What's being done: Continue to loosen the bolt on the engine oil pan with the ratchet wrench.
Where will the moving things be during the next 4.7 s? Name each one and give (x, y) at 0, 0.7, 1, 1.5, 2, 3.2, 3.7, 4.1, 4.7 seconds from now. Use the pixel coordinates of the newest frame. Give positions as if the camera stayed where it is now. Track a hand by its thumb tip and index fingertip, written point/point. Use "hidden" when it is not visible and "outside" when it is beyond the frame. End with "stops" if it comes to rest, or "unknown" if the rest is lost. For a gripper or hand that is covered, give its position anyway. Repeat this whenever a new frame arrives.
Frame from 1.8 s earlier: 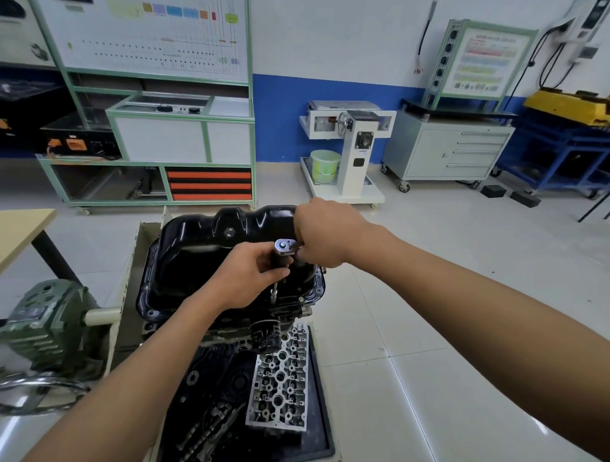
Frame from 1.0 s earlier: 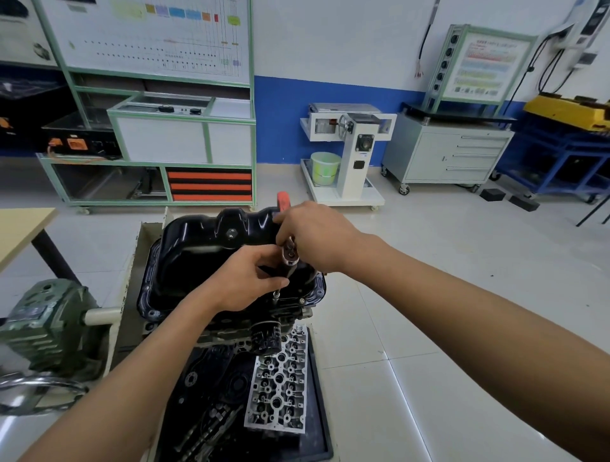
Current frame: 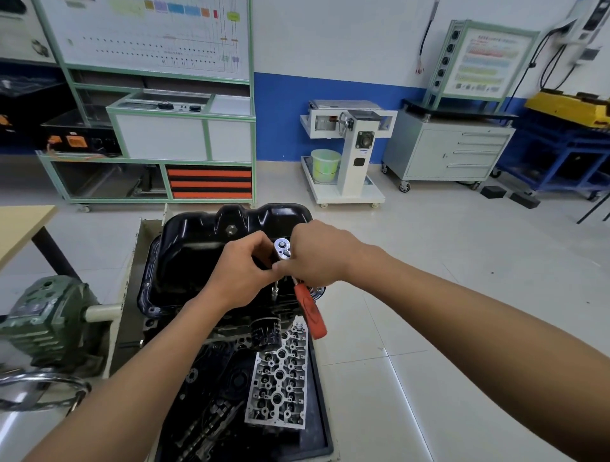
red-handled ratchet wrench with socket extension: (289, 267) (286, 248) (287, 248) (284, 250) (284, 246) (284, 246) (285, 250) (289, 247) (291, 259)
left hand: (288, 269)/(276, 259) (283, 274)/(292, 258) (286, 271)/(291, 254) (293, 277)/(289, 255) (286, 272)/(290, 254) (290, 274)/(282, 260) (291, 272)/(294, 256) (294, 279)/(295, 262) (297, 273)/(292, 261)
right hand: (273, 263)/(305, 261) (302, 240)/(288, 235) (295, 252)/(314, 243) (306, 242)/(297, 244) (298, 243)/(301, 243) (300, 241)/(294, 245) (300, 254)/(312, 251) (303, 247)/(278, 247) (286, 272)/(313, 266)

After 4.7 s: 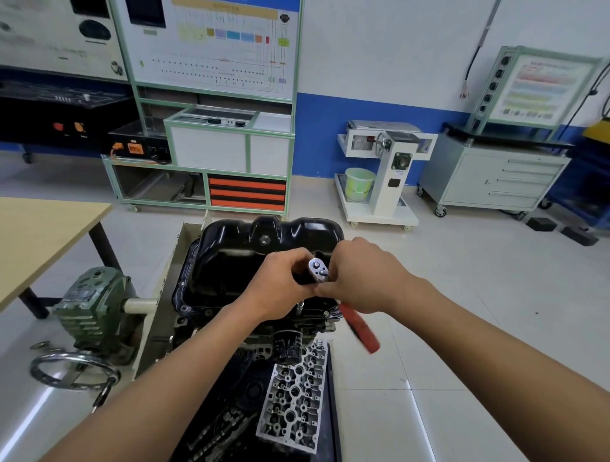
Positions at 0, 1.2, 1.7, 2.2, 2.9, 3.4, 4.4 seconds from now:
red-handled ratchet wrench with socket extension: (320, 273) (318, 272) (315, 266) (318, 263) (318, 260) stops
left hand: (325, 289)/(321, 275) (319, 285)/(312, 276) (319, 289)/(328, 276) (325, 282)/(321, 271) (317, 284)/(324, 273) (319, 278)/(320, 262) (321, 284)/(318, 275)
right hand: (314, 285)/(342, 282) (313, 282)/(345, 292) (339, 258)/(326, 267) (327, 264)/(337, 270) (338, 250)/(317, 252) (329, 257)/(339, 266) (333, 248)/(324, 250)

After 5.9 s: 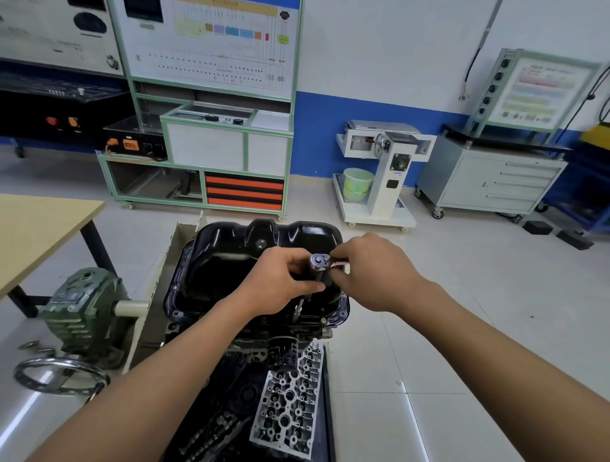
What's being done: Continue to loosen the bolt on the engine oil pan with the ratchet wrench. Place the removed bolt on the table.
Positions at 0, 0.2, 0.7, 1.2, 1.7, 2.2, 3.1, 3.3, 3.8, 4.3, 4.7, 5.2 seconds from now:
left hand: (320, 289)/(324, 273) (328, 288)/(315, 273) (319, 293)/(331, 275) (325, 297)/(324, 279) (327, 291)/(330, 273) (321, 291)/(329, 271) (316, 287)/(329, 265) (322, 291)/(323, 270) (326, 286)/(322, 273) (318, 288)/(324, 274) (320, 293)/(321, 281) (316, 301)/(302, 289)
right hand: (331, 265)/(336, 272) (317, 276)/(339, 285) (327, 275)/(331, 273) (331, 270)/(330, 271) (332, 273)/(336, 273) (340, 259)/(324, 258) (340, 261)/(332, 258) (340, 252)/(327, 259) (328, 269)/(343, 266) (314, 286)/(344, 285) (334, 259)/(326, 261) (307, 265)/(326, 269)

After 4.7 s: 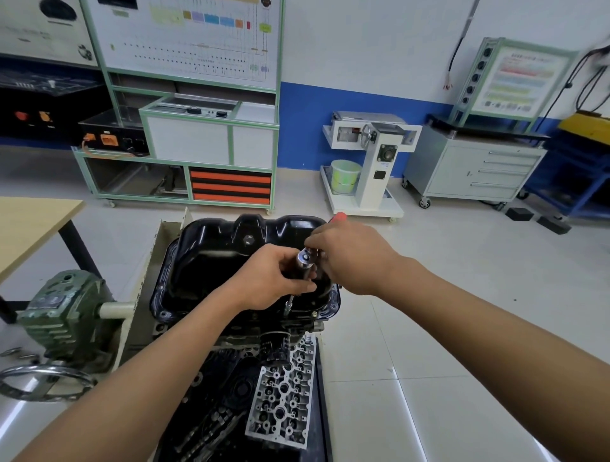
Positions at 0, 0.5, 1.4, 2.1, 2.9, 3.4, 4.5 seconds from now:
red-handled ratchet wrench with socket extension: (307, 258) (311, 259) (307, 229) outside outside (129, 223) (329, 262)
small metal bolt: hidden hidden (267, 311) outside outside hidden hidden
left hand: (310, 288)/(311, 276) (307, 296)/(292, 284) (273, 309)/(274, 310) outside outside (134, 257)/(133, 253) (330, 282)/(313, 273)
right hand: (323, 253)/(315, 256) (296, 260)/(315, 264) (308, 226)/(305, 217) outside outside (89, 230)/(111, 231) (324, 270)/(335, 274)

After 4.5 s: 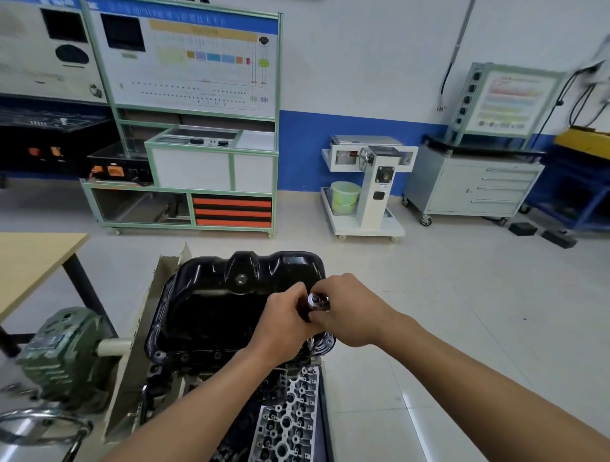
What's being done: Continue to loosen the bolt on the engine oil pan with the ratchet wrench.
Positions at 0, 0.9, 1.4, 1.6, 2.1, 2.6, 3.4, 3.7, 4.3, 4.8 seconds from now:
red-handled ratchet wrench with socket extension: (318, 302) (317, 297) (330, 310) (339, 304) (345, 306) (341, 309) (343, 332) (354, 317) (351, 302) (352, 317)
left hand: (321, 321)/(303, 313) (318, 318)/(321, 316) (333, 319)/(331, 316) (346, 336)/(339, 335) (336, 276)/(335, 316) (341, 295)/(338, 330) (337, 285)/(335, 320) (352, 298)/(348, 337) (334, 280)/(335, 321) (337, 276)/(338, 318)
right hand: (313, 311)/(325, 315) (338, 302)/(338, 288) (362, 333)/(371, 339) (362, 285)/(340, 283) (355, 321)/(375, 321) (367, 296)/(357, 297) (335, 348)/(357, 362) (376, 304)/(369, 305) (366, 301)/(376, 308) (354, 333)/(379, 335)

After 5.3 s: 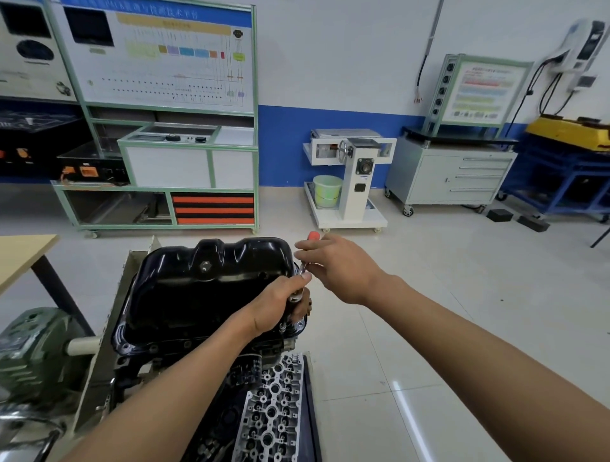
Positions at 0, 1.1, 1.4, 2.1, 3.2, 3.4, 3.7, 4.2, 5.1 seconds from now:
red-handled ratchet wrench with socket extension: (304, 269) (304, 277) (308, 278) (308, 284) (308, 292) (302, 276) (297, 267) (296, 308) (309, 274)
left hand: (313, 275)/(296, 315) (302, 266)/(302, 304) (303, 267)/(302, 299) (301, 266)/(303, 300) (295, 265)/(298, 298) (298, 270)/(301, 303) (295, 264)/(297, 298) (297, 262)/(304, 296) (298, 264)/(301, 292)
right hand: (306, 264)/(296, 263) (321, 262)/(312, 267) (318, 271)/(317, 275) (320, 281)/(319, 280) (316, 299)/(324, 299) (324, 264)/(305, 267) (319, 275)/(294, 254) (282, 321)/(318, 322) (321, 278)/(326, 275)

